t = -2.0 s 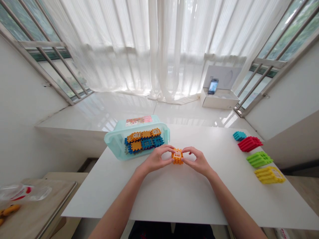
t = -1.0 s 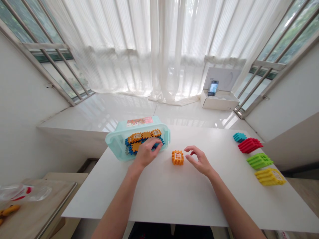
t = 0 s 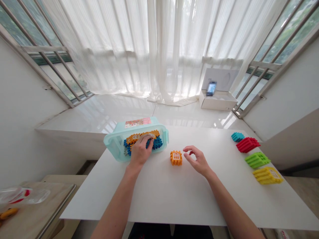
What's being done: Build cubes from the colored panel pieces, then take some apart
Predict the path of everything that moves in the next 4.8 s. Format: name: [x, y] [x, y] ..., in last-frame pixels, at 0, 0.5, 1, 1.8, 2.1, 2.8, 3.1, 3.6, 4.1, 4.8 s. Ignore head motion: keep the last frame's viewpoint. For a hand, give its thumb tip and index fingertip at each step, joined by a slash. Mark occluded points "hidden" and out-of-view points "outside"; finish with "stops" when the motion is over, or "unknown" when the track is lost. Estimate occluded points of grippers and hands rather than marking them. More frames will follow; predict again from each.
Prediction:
orange panel with white window: [153, 134] [171, 154] [177, 153] stops
left hand: [152, 140]/[153, 137] [169, 153]/[167, 150] [172, 158]/[173, 151] [170, 158]/[174, 153] [171, 159]/[174, 153] [172, 162]/[175, 152] stops
right hand: [185, 154]/[184, 152] [182, 160]/[181, 151] [182, 157]/[182, 151] [181, 160]/[180, 154] [181, 161]/[180, 154] [183, 165]/[180, 157] stops

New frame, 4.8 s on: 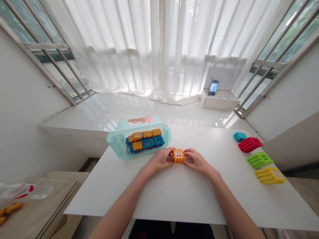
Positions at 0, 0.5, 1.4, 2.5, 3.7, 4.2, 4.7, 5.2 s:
plain orange panel: [147, 134] [147, 134] [147, 134] [148, 133] [179, 153] [178, 155] [181, 150] [180, 153]
left hand: [172, 161]/[177, 153] [174, 161]/[177, 153] [175, 160]/[177, 155] [148, 139]/[149, 138] [173, 157]/[175, 158] [173, 154]/[173, 157] [173, 152]/[174, 149] [175, 156]/[176, 153]
right hand: [184, 162]/[181, 157] [184, 163]/[182, 156] [185, 162]/[183, 156] [194, 150]/[189, 144] [187, 154]/[185, 150] [184, 161]/[182, 151] [187, 155]/[186, 149] [185, 158]/[184, 152]

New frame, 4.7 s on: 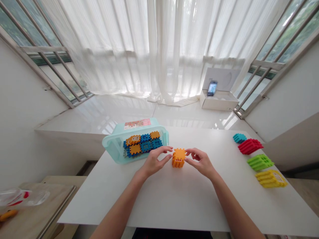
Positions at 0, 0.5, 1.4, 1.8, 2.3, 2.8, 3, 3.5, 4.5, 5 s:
plain orange panel: [155, 135] [155, 135] [155, 135] [155, 135] [155, 135] [155, 135] [155, 135] [153, 131] [176, 157] [178, 154]
left hand: [171, 156]/[172, 153] [173, 160]/[174, 157] [158, 146]/[158, 145] [159, 147]/[156, 140] [159, 147]/[156, 137] [160, 147]/[158, 139] [161, 146]/[158, 137] [160, 142]/[154, 132] [170, 155]/[169, 149] [173, 157]/[173, 152]
right hand: [185, 159]/[184, 153] [184, 162]/[183, 156] [188, 153]/[187, 152] [188, 151]/[185, 152] [187, 152]/[183, 154] [186, 154]/[183, 155] [186, 154]/[183, 157] [190, 151]/[188, 154] [182, 162]/[181, 154] [185, 161]/[185, 154]

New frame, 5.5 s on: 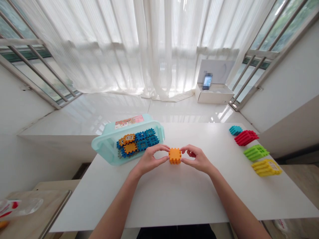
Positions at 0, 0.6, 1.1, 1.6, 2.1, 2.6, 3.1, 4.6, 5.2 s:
orange panel with white window: [130, 137] [130, 137] [130, 137] [130, 137] [130, 137] [130, 137] [150, 138] [175, 153] [175, 153]
left hand: [169, 157]/[170, 153] [169, 158]/[170, 154] [169, 158]/[171, 153] [170, 158]/[172, 151] [164, 152]/[165, 148] [134, 141]/[132, 138] [146, 139]/[145, 137] [170, 157]/[171, 152] [170, 157]/[173, 153]
right hand: [183, 159]/[180, 153] [183, 161]/[181, 154] [183, 160]/[181, 154] [183, 159]/[181, 154] [183, 159]/[181, 150] [186, 150]/[184, 148] [191, 145]/[188, 146] [182, 158]/[181, 151] [182, 158]/[180, 152]

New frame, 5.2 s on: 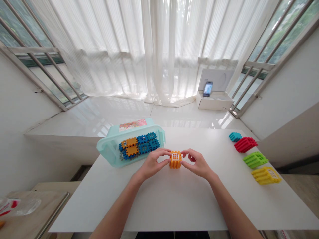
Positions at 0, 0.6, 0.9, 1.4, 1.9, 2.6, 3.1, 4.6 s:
plain orange panel: [132, 141] [132, 141] [134, 141] [132, 137] [170, 150] [177, 154] stops
left hand: [170, 160]/[173, 156] [144, 143]/[145, 141] [137, 144]/[133, 139] [131, 139]/[131, 136] [167, 156]/[167, 152] [169, 159]/[170, 153] [170, 158]/[171, 154] [132, 144]/[131, 141]
right hand: [183, 162]/[181, 156] [186, 155]/[184, 152] [186, 156]/[183, 152] [187, 154]/[184, 151] [188, 153]/[186, 152] [182, 159]/[181, 152] [182, 160]/[179, 153] [187, 153]/[184, 151]

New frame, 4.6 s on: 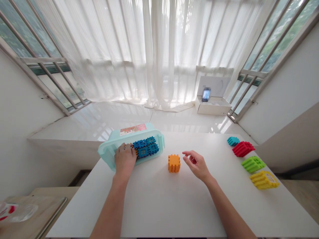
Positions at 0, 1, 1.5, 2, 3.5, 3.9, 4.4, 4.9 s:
orange panel with white window: [128, 146] [128, 146] [128, 147] [131, 141] [175, 157] [174, 158] stops
left hand: [132, 149]/[131, 145] [133, 149]/[132, 147] [132, 149]/[131, 147] [131, 146]/[137, 139] [168, 163]/[169, 156] [168, 162]/[169, 158] stops
right hand: [185, 157]/[182, 155] [185, 158]/[182, 155] [185, 158]/[182, 156] [184, 159]/[182, 156] [181, 162]/[180, 155] [181, 164]/[179, 157] stops

